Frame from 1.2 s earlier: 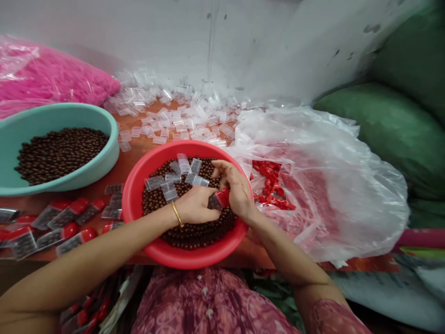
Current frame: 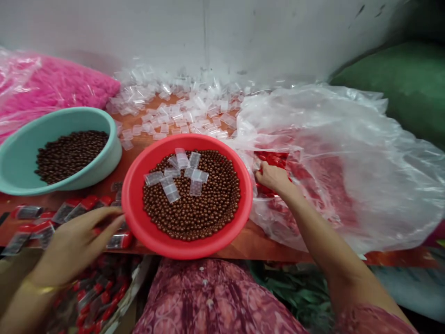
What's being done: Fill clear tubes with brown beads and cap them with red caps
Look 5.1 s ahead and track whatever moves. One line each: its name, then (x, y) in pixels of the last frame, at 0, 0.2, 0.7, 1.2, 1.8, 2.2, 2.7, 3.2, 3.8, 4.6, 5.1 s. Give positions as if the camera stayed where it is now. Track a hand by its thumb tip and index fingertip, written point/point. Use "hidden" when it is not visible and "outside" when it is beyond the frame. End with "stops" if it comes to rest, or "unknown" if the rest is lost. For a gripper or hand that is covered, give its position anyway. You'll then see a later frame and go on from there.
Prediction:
clear plastic tube: (195, 187) (197, 188) (191, 193) (213, 175) (215, 182) (213, 177) (214, 175) (214, 181) (221, 191) (138, 206) hidden
red cap: hidden hidden (273, 161) (262, 166) (222, 169) (222, 171) (220, 171) (208, 175) (219, 188) (143, 196) hidden
right hand: (259, 171)/(262, 168) (263, 175)/(260, 171) (270, 165)/(271, 162) (263, 168)/(258, 169) (218, 177)/(216, 168) (210, 182)/(216, 174) (218, 167)/(218, 172) (210, 180)/(203, 166) (225, 152)/(206, 156) (266, 165)/(257, 162) (275, 177)/(272, 174)

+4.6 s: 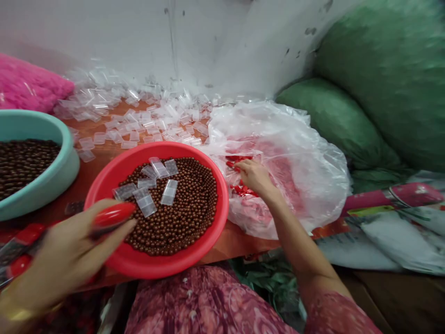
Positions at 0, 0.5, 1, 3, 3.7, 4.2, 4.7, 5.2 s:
clear plastic tube: (169, 192) (169, 192) (170, 184) hidden (175, 214) (183, 198) (190, 183) (186, 187)
red cap: hidden hidden hidden hidden hidden hidden (248, 178) (197, 178)
right hand: (236, 169)/(229, 167) (244, 179)/(241, 176) unknown

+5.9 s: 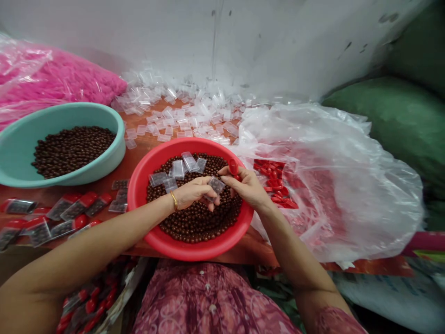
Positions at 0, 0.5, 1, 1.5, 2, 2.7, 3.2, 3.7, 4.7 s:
clear plastic tube: (216, 186) (215, 186) (212, 186) (218, 197) (214, 206) (213, 199) (155, 192) hidden hidden
red cap: (233, 168) (224, 172) (216, 179) (225, 194) (220, 204) (220, 197) (161, 179) hidden hidden
red cap: hidden hidden hidden hidden hidden hidden hidden (271, 169) (210, 177)
left hand: (218, 197)/(218, 192) (221, 200)/(218, 192) (215, 195)/(214, 192) (218, 207)/(214, 203) (215, 211)/(215, 207) (219, 206)/(215, 201) (164, 206)/(163, 192) (78, 245)/(72, 240) unknown
right hand: (222, 179)/(220, 176) (223, 174)/(215, 170) (220, 187)/(210, 172) (227, 169)/(219, 183) (210, 174)/(198, 167) (231, 162)/(203, 164) (269, 192)/(267, 192) (262, 170)/(261, 169) (198, 184)/(205, 185)

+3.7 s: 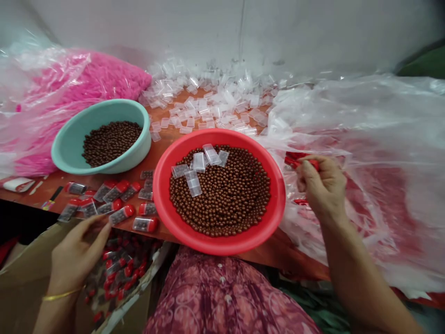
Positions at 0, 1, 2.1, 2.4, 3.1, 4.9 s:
clear plastic tube: (193, 184) hidden hidden (277, 178) (240, 174) (232, 197)
red cap: (311, 164) (233, 171) hidden hidden (255, 166) (238, 196)
right hand: (298, 164)/(297, 164) (219, 178)/(227, 179) unknown

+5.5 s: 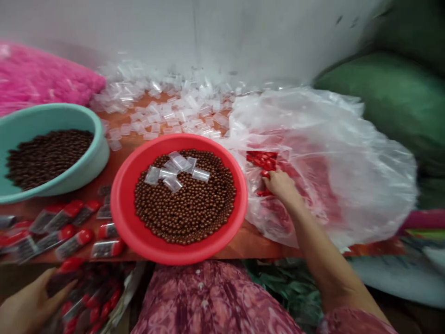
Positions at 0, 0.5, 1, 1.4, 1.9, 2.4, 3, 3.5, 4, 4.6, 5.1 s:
clear plastic tube: (172, 184) (181, 183) (191, 181) (200, 180) (201, 183) (201, 186) (208, 203) hidden hidden hidden hidden
red cap: (266, 174) (254, 157) (226, 167) (229, 166) (211, 169) (202, 180) (212, 201) hidden hidden hidden hidden
clear plastic tube: (201, 174) (201, 174) (201, 174) (201, 174) (201, 174) (201, 174) (201, 174) (201, 174) (201, 174) (193, 194) (186, 196)
right hand: (265, 176)/(270, 177) (252, 163)/(249, 156) (222, 174)/(219, 168) (226, 170)/(224, 168) (210, 175)/(202, 170) (204, 186)/(195, 168) (205, 166)/(187, 163) (237, 168)/(224, 167) (263, 175)/(271, 175) (260, 179)/(261, 176) (261, 182)/(261, 180)

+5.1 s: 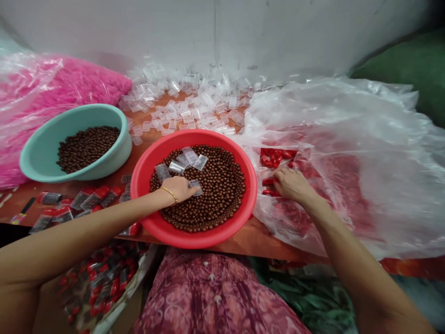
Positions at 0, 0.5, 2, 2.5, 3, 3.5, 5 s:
clear plastic tube: (195, 187) (207, 180) (206, 171) (208, 174) (206, 177) (212, 185) hidden
red cap: hidden (286, 169) (213, 163) (211, 164) (208, 170) (216, 182) hidden
left hand: (199, 187)/(184, 194) (210, 182)/(206, 185) (215, 182)/(210, 172) (218, 183)/(214, 175) (209, 186)/(208, 184) (213, 197)/(207, 195) (98, 233)/(101, 228)
right hand: (275, 181)/(275, 179) (286, 175)/(282, 170) (217, 166)/(210, 156) (215, 169)/(208, 160) (216, 181)/(203, 164) (216, 165)/(216, 182) (262, 163)/(266, 163)

